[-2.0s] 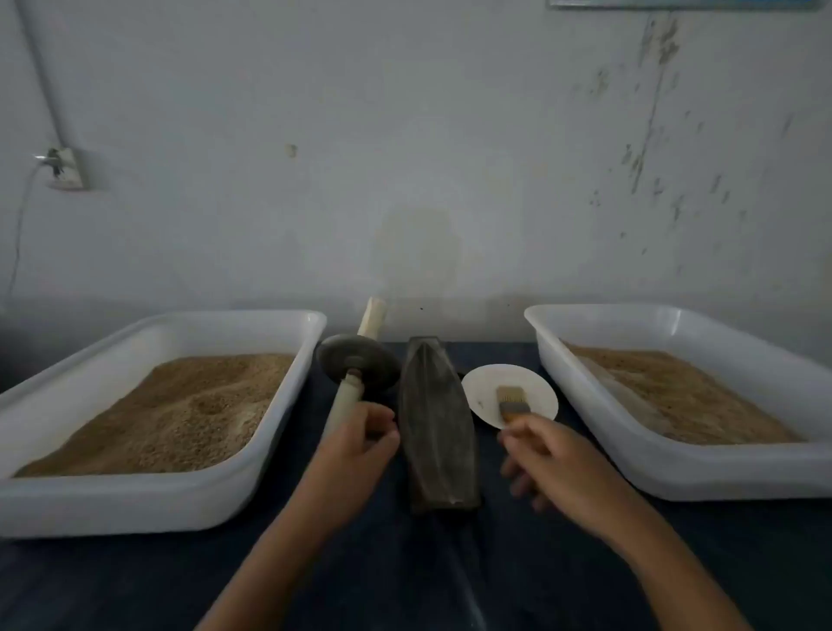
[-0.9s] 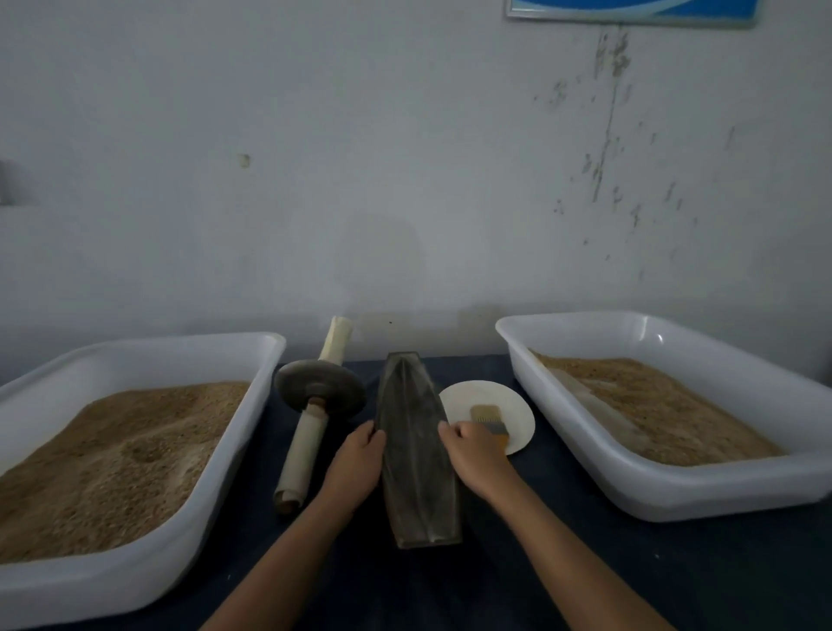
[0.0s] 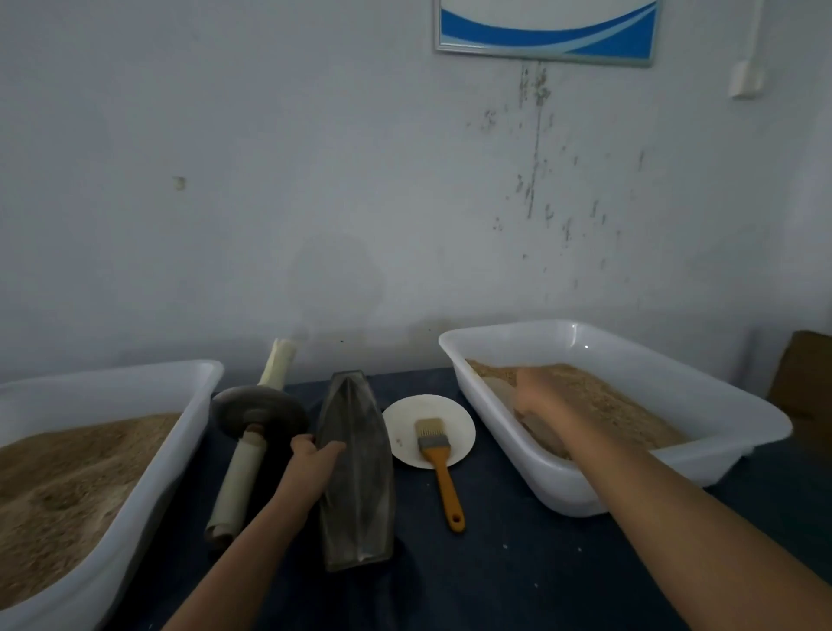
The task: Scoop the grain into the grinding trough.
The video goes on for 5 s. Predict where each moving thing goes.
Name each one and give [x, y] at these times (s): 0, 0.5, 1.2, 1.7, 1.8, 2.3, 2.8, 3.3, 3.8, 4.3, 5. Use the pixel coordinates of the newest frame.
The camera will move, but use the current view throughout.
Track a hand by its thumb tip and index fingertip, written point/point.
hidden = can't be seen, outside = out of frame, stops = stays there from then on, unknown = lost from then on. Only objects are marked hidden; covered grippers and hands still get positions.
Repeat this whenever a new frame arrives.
translucent plastic scoop: [510, 397] [516, 386] [520, 407] [506, 393] [507, 392] [514, 372] [506, 375] [478, 362] [391, 421] [384, 427] [383, 424]
left hand: [342, 438]/[309, 430] [334, 440]/[324, 443] [330, 441]/[325, 444] [332, 441]/[327, 445] [331, 442]/[327, 447] [332, 442]/[327, 447] [326, 442]/[329, 449] [328, 443]/[331, 451] [326, 440]/[328, 449] [327, 442]/[333, 452] [325, 441]/[335, 454]
right hand: [523, 403]/[523, 402] [548, 387]/[550, 377] [532, 401]/[547, 401] [520, 395]/[518, 405] [520, 394]/[521, 402] [538, 377]/[548, 379] [541, 382]/[548, 389] [517, 374]/[525, 381] [434, 424]/[438, 423] [427, 419]/[429, 410] [429, 395]/[429, 403]

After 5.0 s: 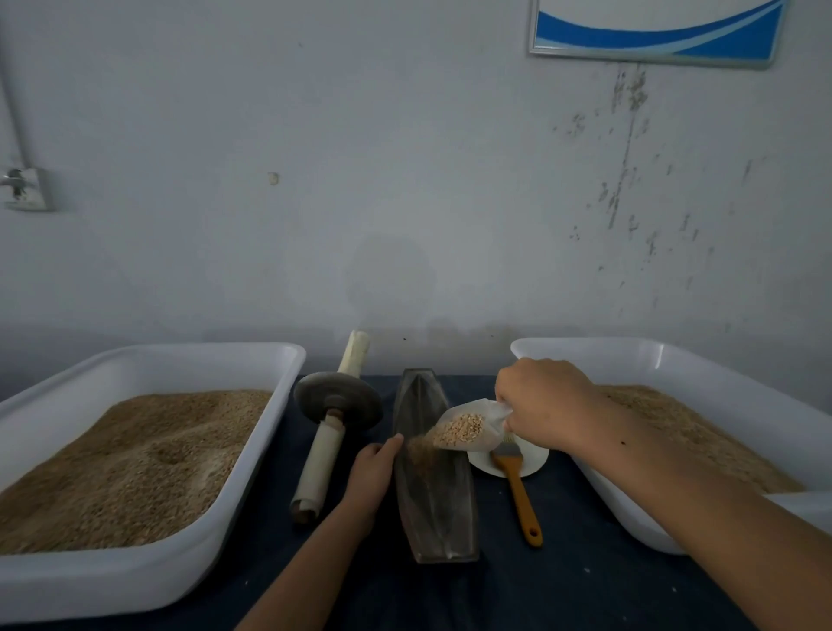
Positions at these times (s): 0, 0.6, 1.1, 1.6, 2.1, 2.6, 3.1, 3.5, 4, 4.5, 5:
translucent plastic scoop: [473, 425] [452, 417] [478, 414] [634, 425] [596, 415] [583, 396] [582, 367] [478, 414] [469, 419] [464, 409] [541, 370]
right hand: [516, 402]/[515, 410] [503, 402]/[492, 401] [512, 406]/[521, 411] [661, 394]/[665, 397] [616, 415]/[617, 423] [620, 400]/[619, 410] [622, 374]/[633, 386] [519, 412]/[513, 412] [522, 403]/[502, 404] [517, 406]/[501, 398] [567, 381]/[571, 394]

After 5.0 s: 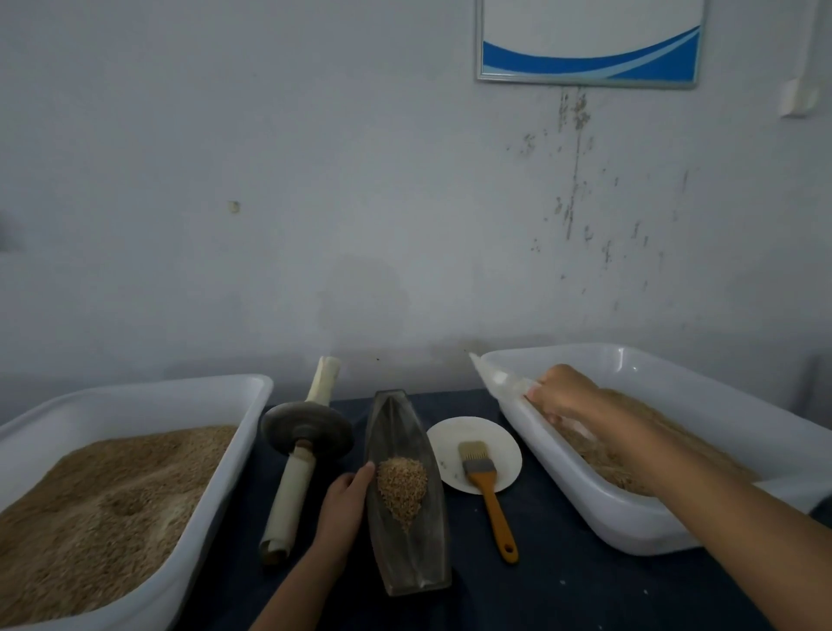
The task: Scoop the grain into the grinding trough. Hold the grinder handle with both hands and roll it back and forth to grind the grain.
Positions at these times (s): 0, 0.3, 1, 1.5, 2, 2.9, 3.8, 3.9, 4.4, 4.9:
translucent plastic scoop: [507, 383] [543, 388] hidden hidden hidden hidden hidden hidden hidden hidden
metal grinding wheel with two handles: [307, 431] [307, 431] [307, 431] [309, 429] [313, 431] [346, 386] [397, 442] [399, 440] [403, 444] [401, 452]
left hand: [373, 464]/[381, 474] [372, 464]/[380, 476] [370, 466]/[372, 487] [305, 447]/[299, 445] [314, 473]/[291, 459] [314, 428]/[304, 429] [350, 447]/[343, 448] [354, 443]/[345, 445] [354, 446]/[350, 445] [362, 455]/[354, 456]
right hand: [532, 392]/[537, 404] [566, 402]/[568, 410] [503, 362]/[501, 359] [372, 392]/[355, 386] [307, 398]/[302, 398] [375, 342]/[368, 346] [451, 437]/[446, 442] [455, 434]/[449, 440] [453, 447]/[442, 446] [436, 446]/[427, 436]

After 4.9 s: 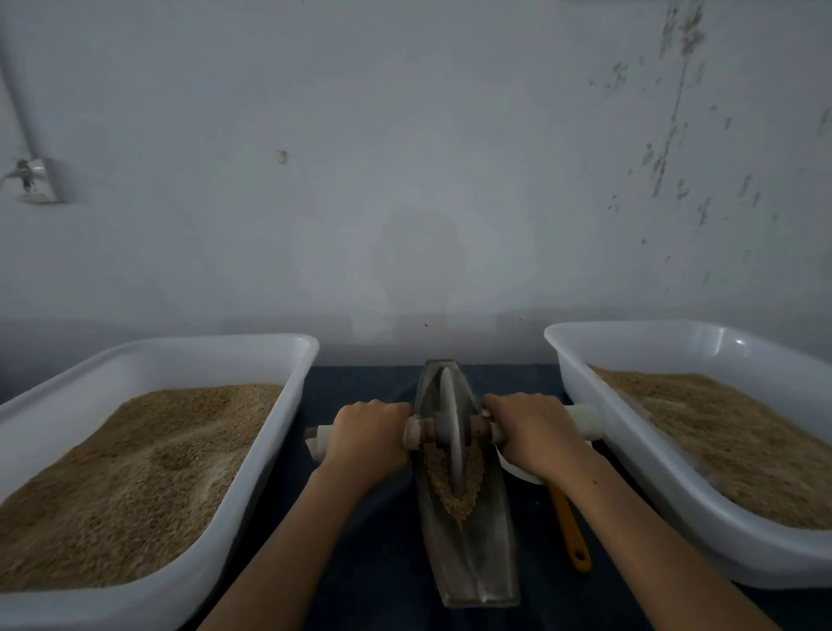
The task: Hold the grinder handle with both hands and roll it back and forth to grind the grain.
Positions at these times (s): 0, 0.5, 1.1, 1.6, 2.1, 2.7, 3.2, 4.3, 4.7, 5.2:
left hand: [410, 430]/[402, 431] [410, 421]/[402, 421] [406, 435]/[399, 430] [412, 419]/[402, 411] [400, 459]/[399, 449] [404, 428]/[401, 417] [404, 426]/[392, 409] [403, 441]/[412, 401] [397, 448]/[390, 415] [396, 450]/[398, 416]
right hand: [494, 428]/[483, 415] [502, 423]/[494, 405] [516, 448]/[495, 416] [497, 411]/[485, 400] [522, 458]/[504, 442] [518, 446]/[504, 431] [506, 416]/[495, 400] [520, 446]/[504, 423] [519, 448]/[508, 427] [517, 446]/[501, 420]

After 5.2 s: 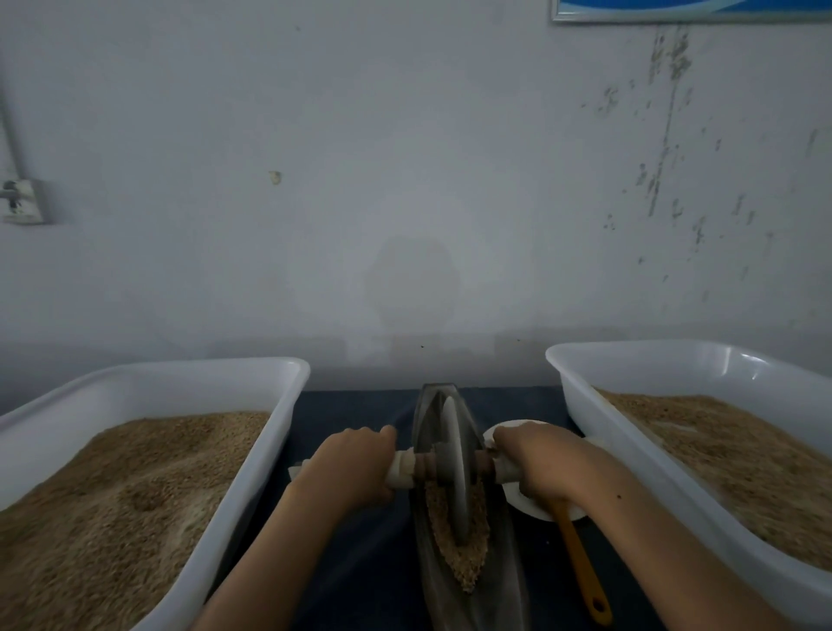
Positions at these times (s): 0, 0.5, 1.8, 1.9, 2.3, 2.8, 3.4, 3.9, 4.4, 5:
metal grinding wheel with two handles: [456, 466] [456, 453] [459, 465] [456, 463] [455, 451] [456, 456] [458, 463] [453, 447] [457, 461] [457, 460]
left hand: [392, 483]/[394, 446] [399, 455]/[398, 419] [394, 477]/[398, 455] [397, 474]/[397, 458] [401, 457]/[399, 440] [400, 459]/[396, 448] [392, 468]/[394, 451] [404, 445]/[402, 429] [398, 467]/[396, 458] [400, 468]/[401, 455]
right hand: [524, 478]/[505, 449] [507, 451]/[491, 432] [517, 482]/[507, 459] [516, 472]/[502, 451] [509, 453]/[497, 440] [519, 464]/[494, 444] [519, 484]/[498, 457] [511, 449]/[494, 434] [516, 478]/[496, 450] [518, 478]/[498, 454]

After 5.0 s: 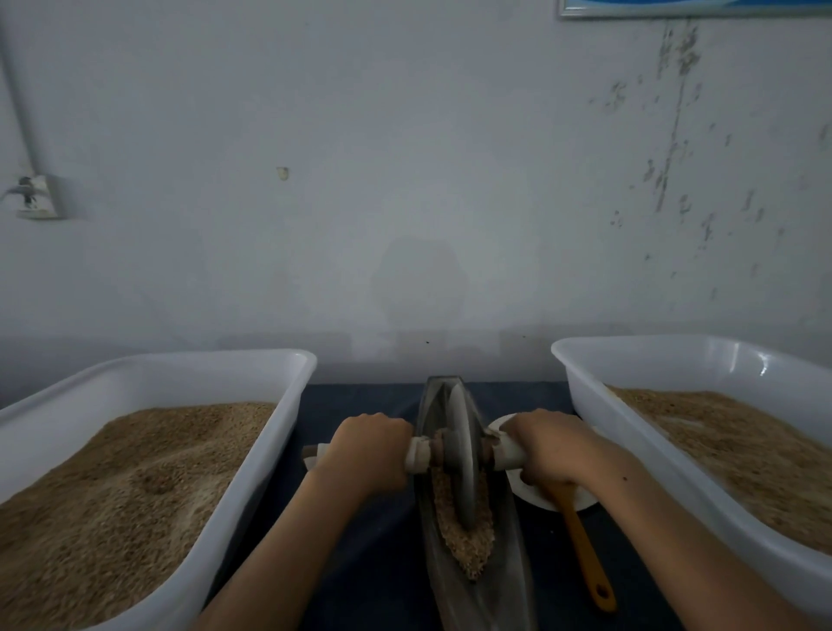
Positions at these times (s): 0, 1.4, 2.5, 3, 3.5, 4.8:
left hand: [405, 457]/[407, 445] [411, 437]/[405, 427] [408, 461]/[407, 453] [412, 437]/[406, 423] [408, 461]/[404, 449] [411, 449]/[407, 439]
right hand: [523, 468]/[503, 445] [511, 439]/[500, 434] [523, 468]/[504, 444] [507, 431]/[498, 431] [521, 464]/[505, 447] [518, 462]/[504, 441]

